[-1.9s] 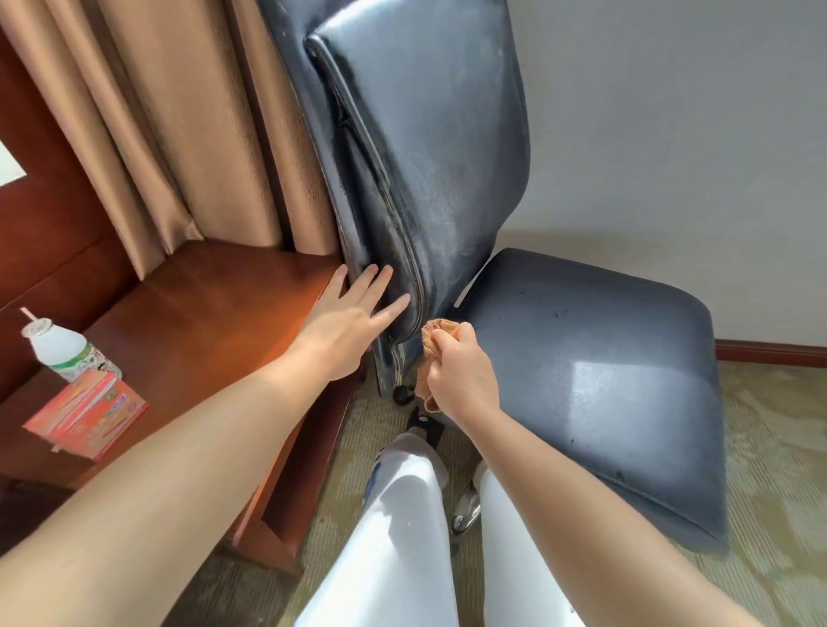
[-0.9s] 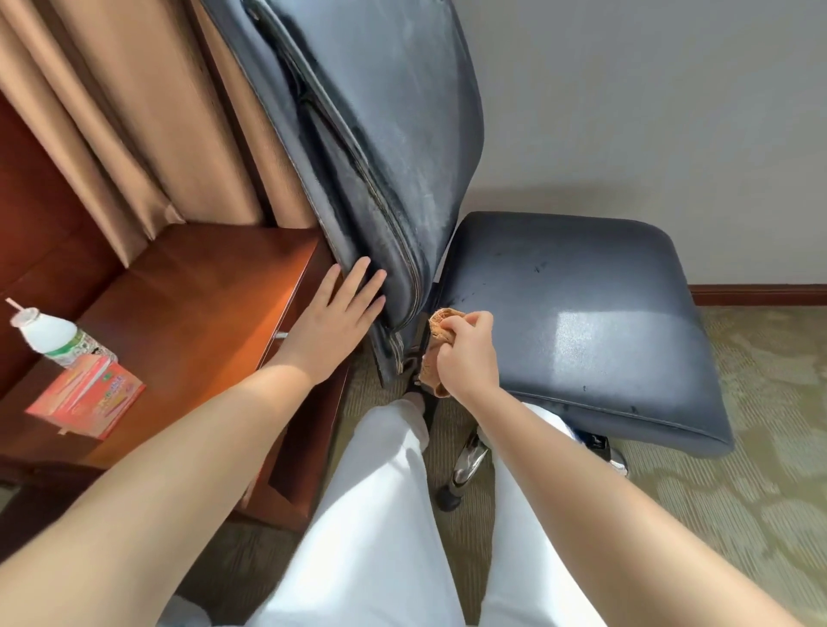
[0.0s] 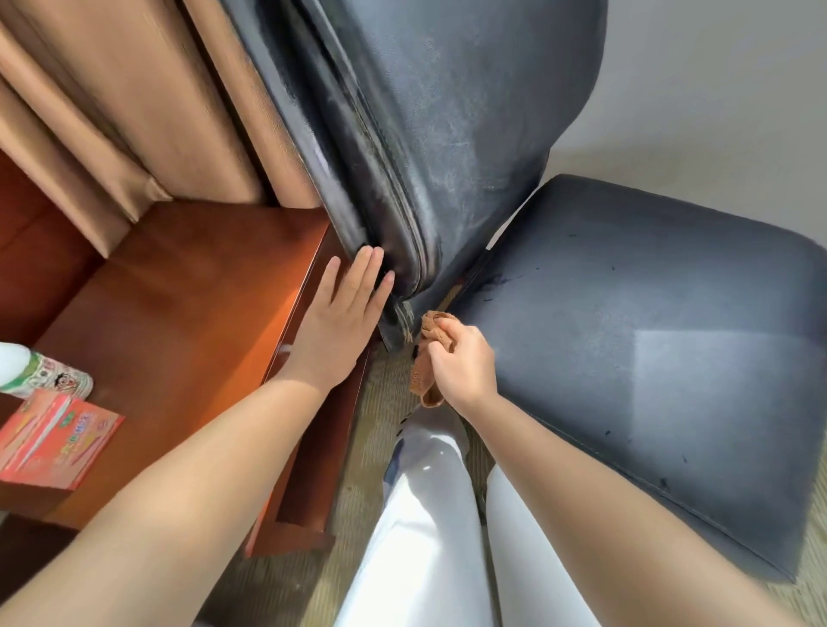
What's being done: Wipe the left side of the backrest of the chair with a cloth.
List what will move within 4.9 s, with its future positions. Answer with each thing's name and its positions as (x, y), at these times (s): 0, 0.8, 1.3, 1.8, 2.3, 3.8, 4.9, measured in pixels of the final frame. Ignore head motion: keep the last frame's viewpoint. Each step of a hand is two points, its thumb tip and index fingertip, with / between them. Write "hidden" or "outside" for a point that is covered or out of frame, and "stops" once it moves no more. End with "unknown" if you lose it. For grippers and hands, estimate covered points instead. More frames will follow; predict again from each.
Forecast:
brown cloth: (426, 358) (416, 335) (397, 343) (396, 344) (389, 366) (392, 340) (387, 363)
left hand: (364, 313)/(395, 265) (363, 316)/(389, 276) (364, 316)/(390, 274) (362, 323)/(388, 279) (364, 318)/(392, 281) (345, 325)/(388, 291) (356, 323)/(392, 284)
right hand: (438, 334)/(436, 310) (418, 344)/(409, 332) (408, 329)/(406, 322) (404, 335)/(393, 326) (397, 347)/(393, 345) (389, 348)/(393, 324) (403, 349)/(398, 330)

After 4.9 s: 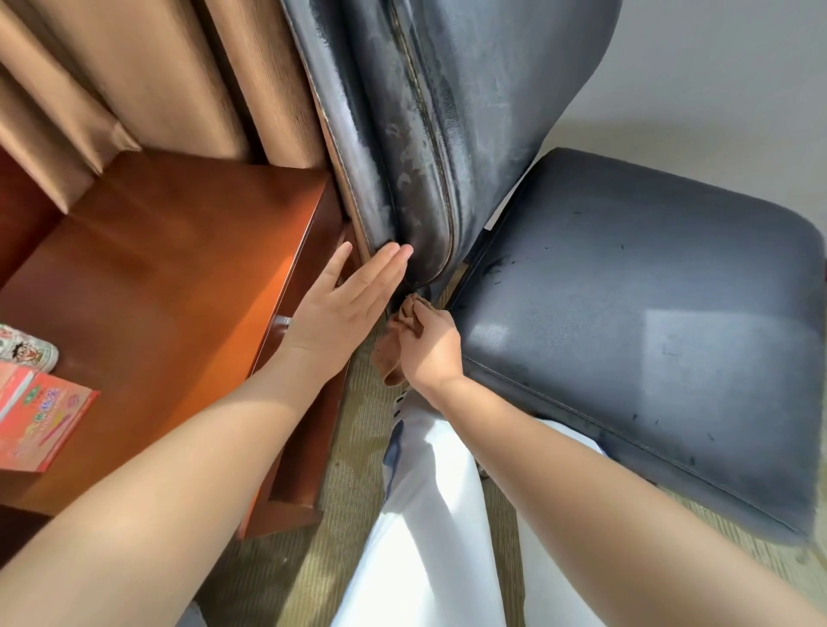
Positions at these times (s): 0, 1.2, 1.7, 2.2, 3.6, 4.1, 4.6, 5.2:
brown cloth: (394, 340) (402, 341) (386, 342) (389, 349) (386, 353) (411, 315) (389, 346) (408, 320)
left hand: (368, 295)/(410, 254) (360, 305)/(407, 263) (366, 297)/(406, 258) (364, 297)/(405, 263) (361, 308)/(400, 264) (363, 309)/(402, 267) (363, 308)/(404, 271) (367, 316)/(404, 280)
right hand: (412, 325)/(406, 304) (404, 322)/(400, 302) (390, 330)/(401, 316) (402, 323)/(418, 315) (390, 336)/(390, 334) (412, 324)/(411, 301) (399, 329)/(409, 313) (422, 333)/(417, 297)

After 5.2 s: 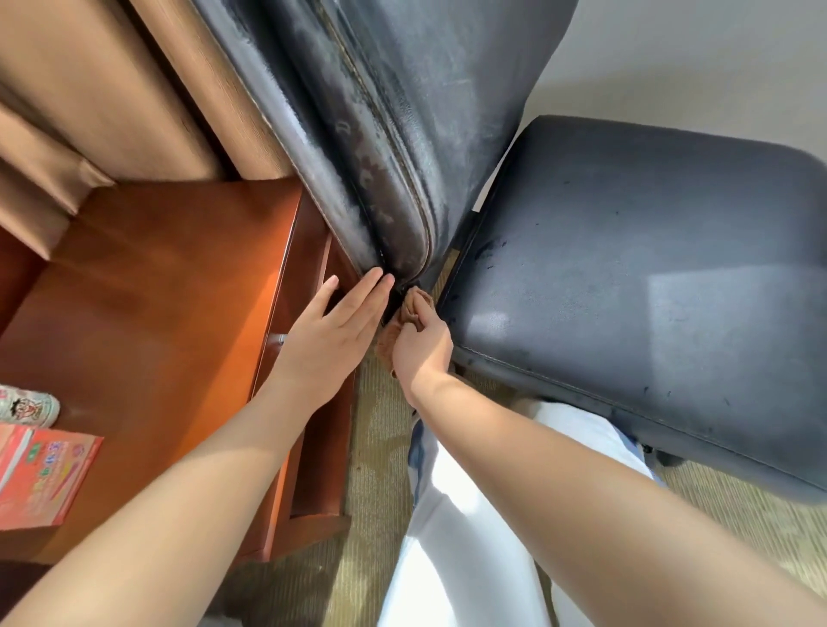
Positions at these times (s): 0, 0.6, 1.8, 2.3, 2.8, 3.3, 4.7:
brown cloth: (402, 322) (390, 338) (387, 331) (385, 350) (393, 313) (390, 327) (364, 309)
left hand: (359, 325)/(390, 283) (352, 321)/(383, 275) (346, 316)/(381, 270) (346, 312)/(383, 270) (344, 316)/(382, 273) (343, 311)/(380, 269) (337, 285)/(365, 215)
right hand: (418, 333)/(408, 297) (401, 336)/(409, 307) (400, 337)/(401, 308) (401, 341)/(393, 321) (405, 331)/(403, 286) (406, 332)/(396, 309) (384, 286)/(379, 249)

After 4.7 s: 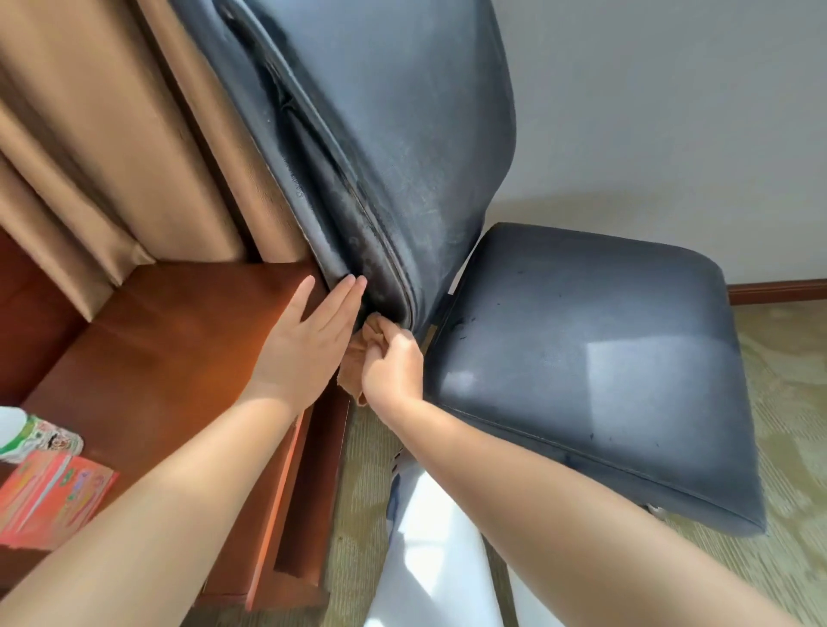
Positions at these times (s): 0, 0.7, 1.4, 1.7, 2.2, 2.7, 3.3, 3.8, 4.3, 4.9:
brown cloth: (358, 358) (334, 255) (378, 285) (373, 290) (365, 297) (439, 352) (532, 329) (539, 328) (548, 344) (559, 343)
left hand: (340, 336)/(363, 289) (298, 304)/(307, 232) (292, 319)/(315, 250) unknown
right hand: (374, 340)/(371, 314) (341, 235)/(334, 193) (400, 329)/(384, 293) unknown

